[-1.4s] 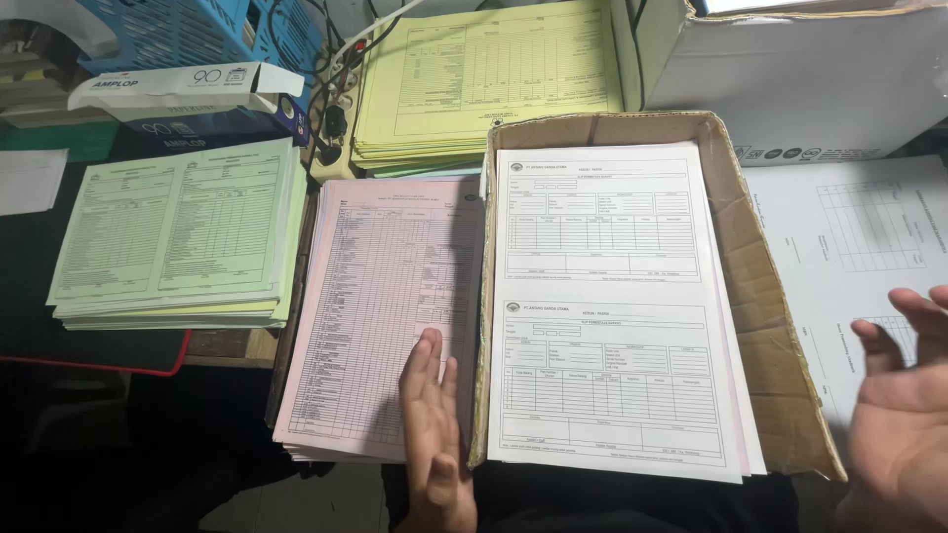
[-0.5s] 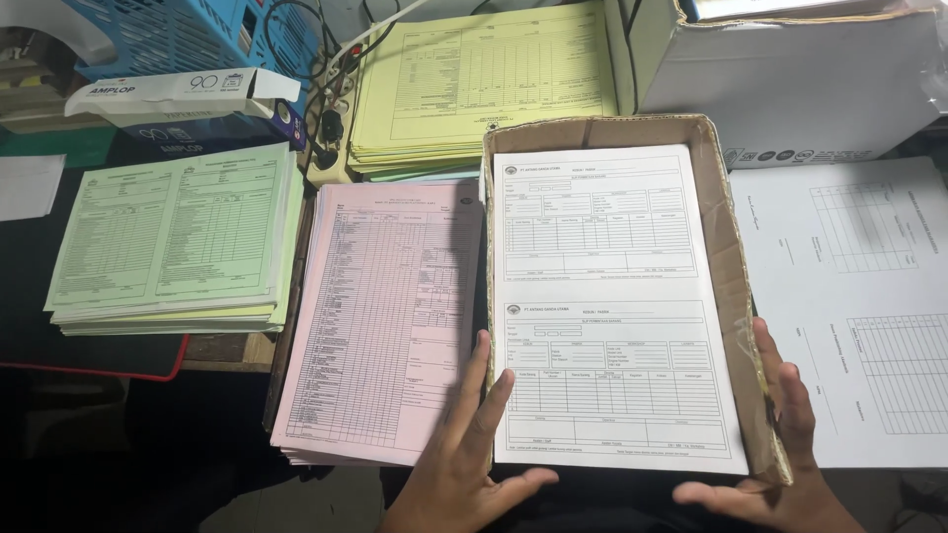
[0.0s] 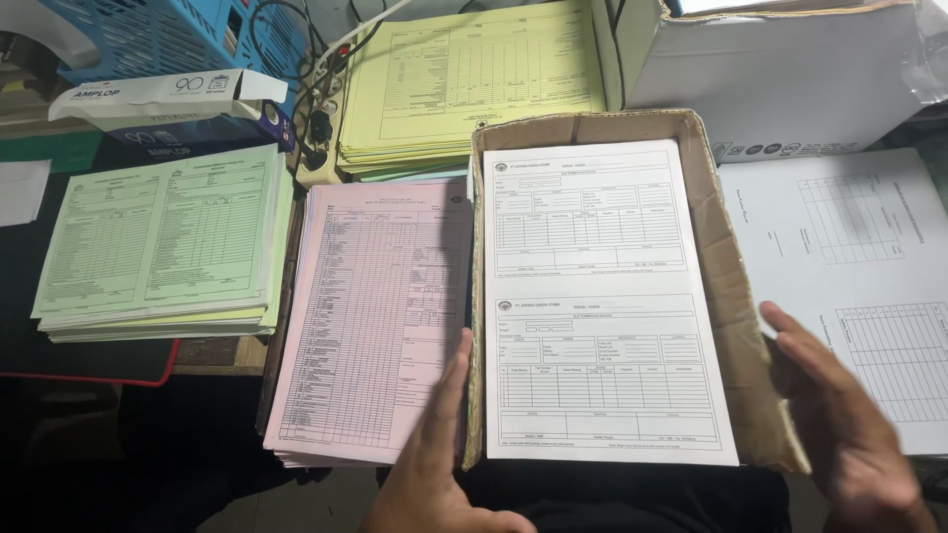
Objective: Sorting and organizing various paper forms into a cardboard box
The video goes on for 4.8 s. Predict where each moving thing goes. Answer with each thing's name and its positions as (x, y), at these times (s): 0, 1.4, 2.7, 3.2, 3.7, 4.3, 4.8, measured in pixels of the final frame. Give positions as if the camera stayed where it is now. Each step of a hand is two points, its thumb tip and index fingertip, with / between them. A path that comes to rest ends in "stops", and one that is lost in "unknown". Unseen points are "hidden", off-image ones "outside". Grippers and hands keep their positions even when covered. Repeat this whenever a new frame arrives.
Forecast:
pink grid checklist form: (376, 315) (382, 314) (375, 313) (405, 293) (538, 304) (586, 317) (591, 320)
white form with two tables: (844, 293) (836, 277) (866, 288) (837, 284) (835, 281) (838, 283) (849, 290)
left hand: outside/(463, 358) (443, 399)/(427, 388) (428, 387)/(416, 377) (464, 407)/(443, 390) (657, 421)/(674, 380) (666, 500)/(661, 417) (632, 524)/(651, 458)
right hand: (791, 356)/(765, 320) (793, 336)/(784, 315) (850, 314)/(859, 310) (773, 364)/(767, 333) (782, 376)/(783, 359) (794, 341)/(823, 367) (836, 324)/(886, 369)

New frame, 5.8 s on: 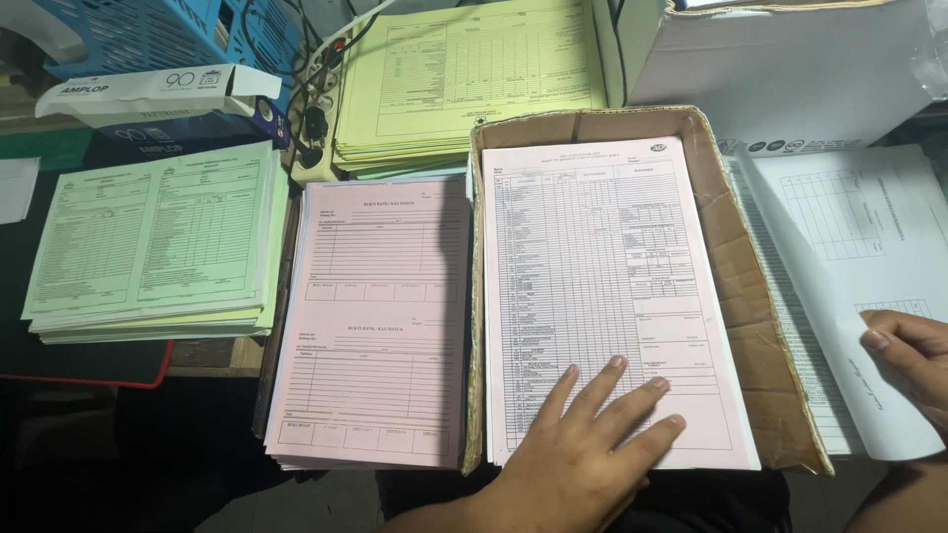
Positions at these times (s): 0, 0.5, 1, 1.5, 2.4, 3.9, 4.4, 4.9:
pink grid checklist form: (604, 296) (605, 298) (514, 168) (514, 168) hidden hidden hidden hidden
white form with two tables: (859, 293) (772, 308) (666, 313) (627, 319) (598, 296) stops
left hand: (642, 471)/(674, 422) outside/(644, 368) (578, 423)/(555, 326) outside/(414, 350) (415, 443)/(442, 429) (550, 470)/(469, 356) (545, 520)/(458, 353) (435, 420)/(434, 408)
right hand: (866, 333)/(874, 369) (878, 422)/(818, 428) (710, 523)/(660, 406) (713, 478)/(670, 390) (633, 494)/(614, 447) (669, 480)/(761, 356) (933, 465)/(776, 340) (769, 360)/(780, 357)

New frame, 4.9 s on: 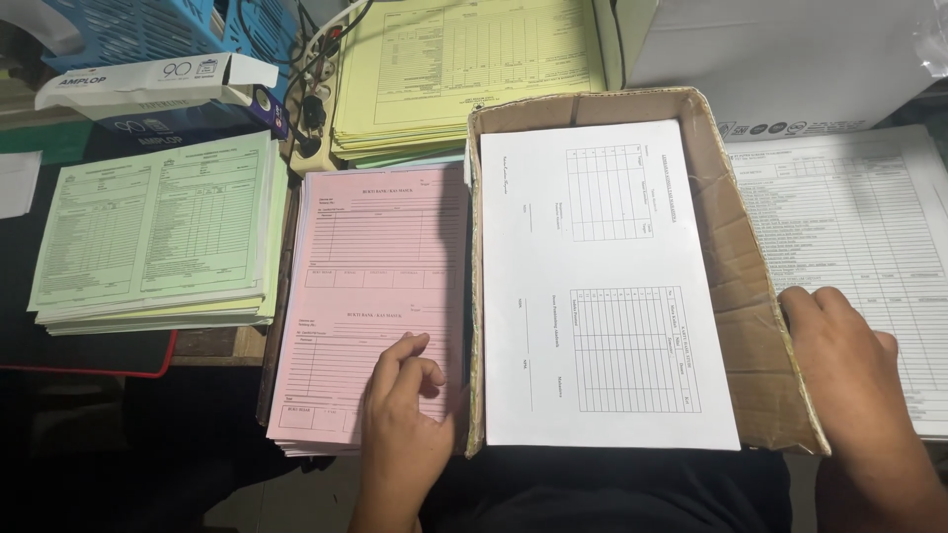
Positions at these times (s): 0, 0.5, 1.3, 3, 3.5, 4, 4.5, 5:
pink receipt voucher form: (376, 301) (375, 301) (371, 299) (590, 315) (569, 226) (549, 144) hidden hidden
white checklist form: (847, 269) (847, 269) (843, 267) (778, 266) (652, 323) (619, 303) (602, 277) (606, 281)
left hand: (438, 405)/(437, 393) (444, 383)/(450, 359) (421, 367)/(414, 359) (671, 521)/(688, 455) unknown
right hand: (774, 345)/(785, 342) (778, 354)/(781, 334) (783, 336)/(792, 321) (945, 499)/(838, 387) outside/(648, 418) (647, 476)/(627, 450) (614, 445)/(579, 424) (821, 302)/(806, 288)

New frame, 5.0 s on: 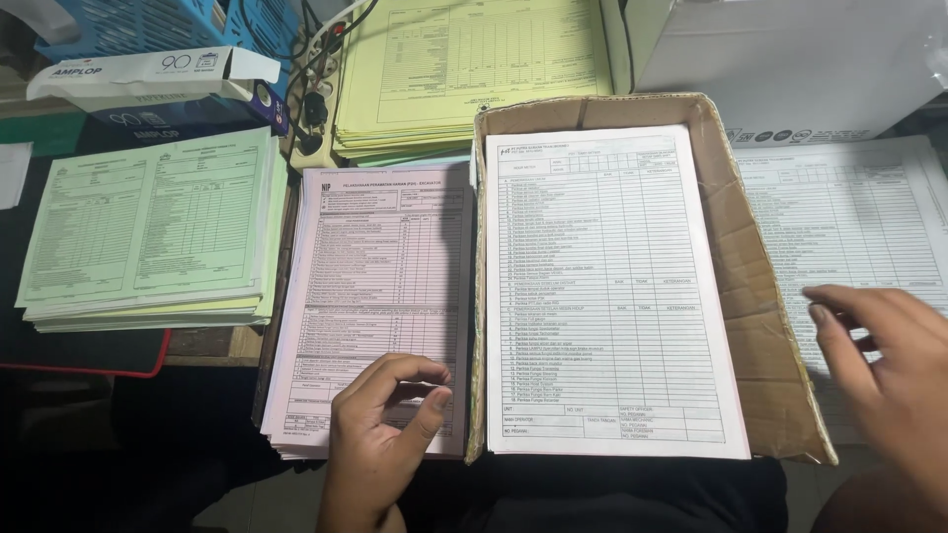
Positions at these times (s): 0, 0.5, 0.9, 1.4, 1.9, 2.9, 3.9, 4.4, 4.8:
pink inspection form: (375, 301) (375, 301) (375, 301) (376, 298) (376, 280) (632, 298) (559, 281) stops
white checklist form: (847, 278) (847, 278) (847, 278) (853, 275) (854, 277) (842, 263) (749, 302) (712, 304) (644, 293)
left hand: (444, 388)/(444, 376) (449, 387)/(433, 333) (436, 405)/(442, 337) (416, 390)/(423, 338) (413, 375)/(403, 352) (683, 501)/(722, 396) (603, 397)/(542, 294) (619, 412)/(598, 311) (563, 387)/(529, 282)
right hand: (822, 309)/(807, 295) (762, 327)/(783, 287) (781, 344)/(794, 357) (792, 314)/(778, 318) (790, 307)/(777, 317) (891, 311)/(885, 319) outside/(719, 434) (774, 532)/(708, 430) (772, 442)/(746, 379)

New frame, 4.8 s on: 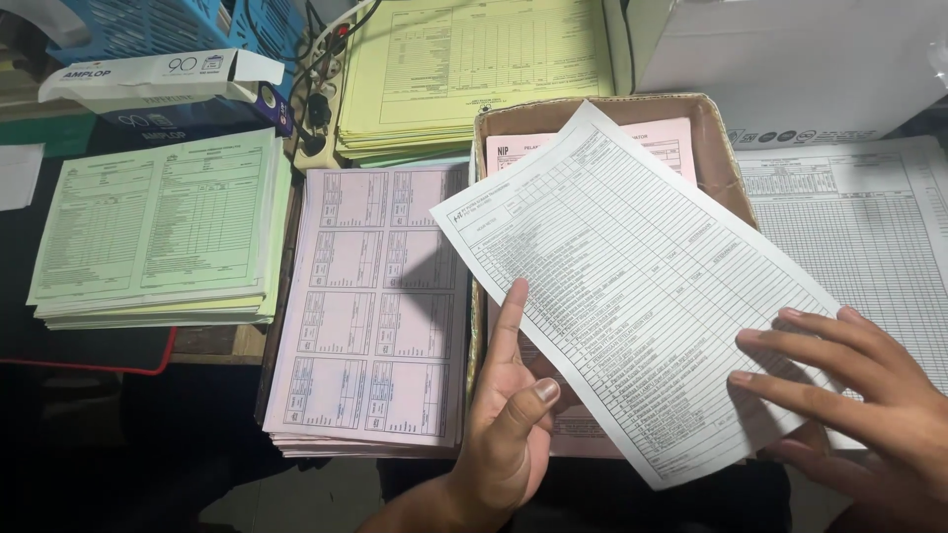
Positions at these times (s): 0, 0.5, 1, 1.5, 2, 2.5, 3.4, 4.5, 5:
white checklist form: (637, 293) (651, 316) (605, 331) (618, 316) (611, 288) stops
pink form with eight panels: (373, 299) (373, 299) (373, 299) (373, 299) (373, 299) (373, 299) (373, 299) (380, 300) (421, 285)
left hand: (554, 386)/(524, 282) (579, 418)/(527, 290) (587, 527)/(567, 393) (447, 431)/(473, 383) (459, 404)/(491, 358) (405, 371)/(434, 333) (467, 366)/(439, 319) (450, 357)/(440, 356) (443, 391)/(444, 380)
right hand: (768, 445)/(742, 381) (786, 499)/(746, 465) (680, 494)/(644, 472) (642, 513)/(613, 477) (628, 465)/(597, 417) (828, 337)/(826, 310) (815, 358)/(780, 307) (780, 327)/(785, 337) (780, 324)/(782, 336)

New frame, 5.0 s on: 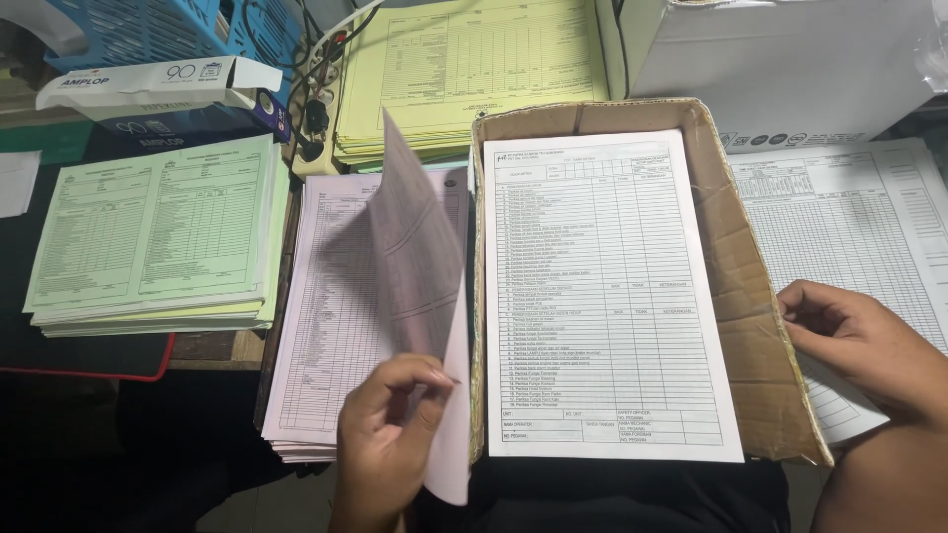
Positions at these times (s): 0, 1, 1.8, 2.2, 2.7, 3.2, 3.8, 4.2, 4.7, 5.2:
pink form with eight panels: (421, 289) (603, 324) (609, 294) (554, 307) (554, 307) (554, 307) hidden hidden hidden hidden
white dense grid form: (847, 281) (839, 285) (730, 272) (718, 280) (662, 329) (624, 291) (608, 294) stops
pink grid form with blue smudge: (333, 311) (333, 311) (333, 311) (333, 311) (333, 311) (333, 311) (333, 311) (333, 311) (333, 311) (376, 302)
left hand: (444, 394)/(444, 384) (659, 485)/(709, 445) (676, 492)/(683, 402) (660, 450)/(667, 397) (597, 425)/(573, 358) (532, 455)/(427, 409) (472, 415)/(461, 375) (451, 400)/(446, 364) (432, 394)/(440, 334) (440, 360)/(442, 352)
right hand: (776, 324)/(778, 336) (822, 311)/(823, 315) (769, 417)/(757, 402) (717, 462)/(683, 426) (787, 505)/(737, 403) (753, 436)/(704, 415) (665, 467)/(623, 406) (769, 516)/(737, 436) (781, 340)/(797, 323) (773, 325)/(784, 312)

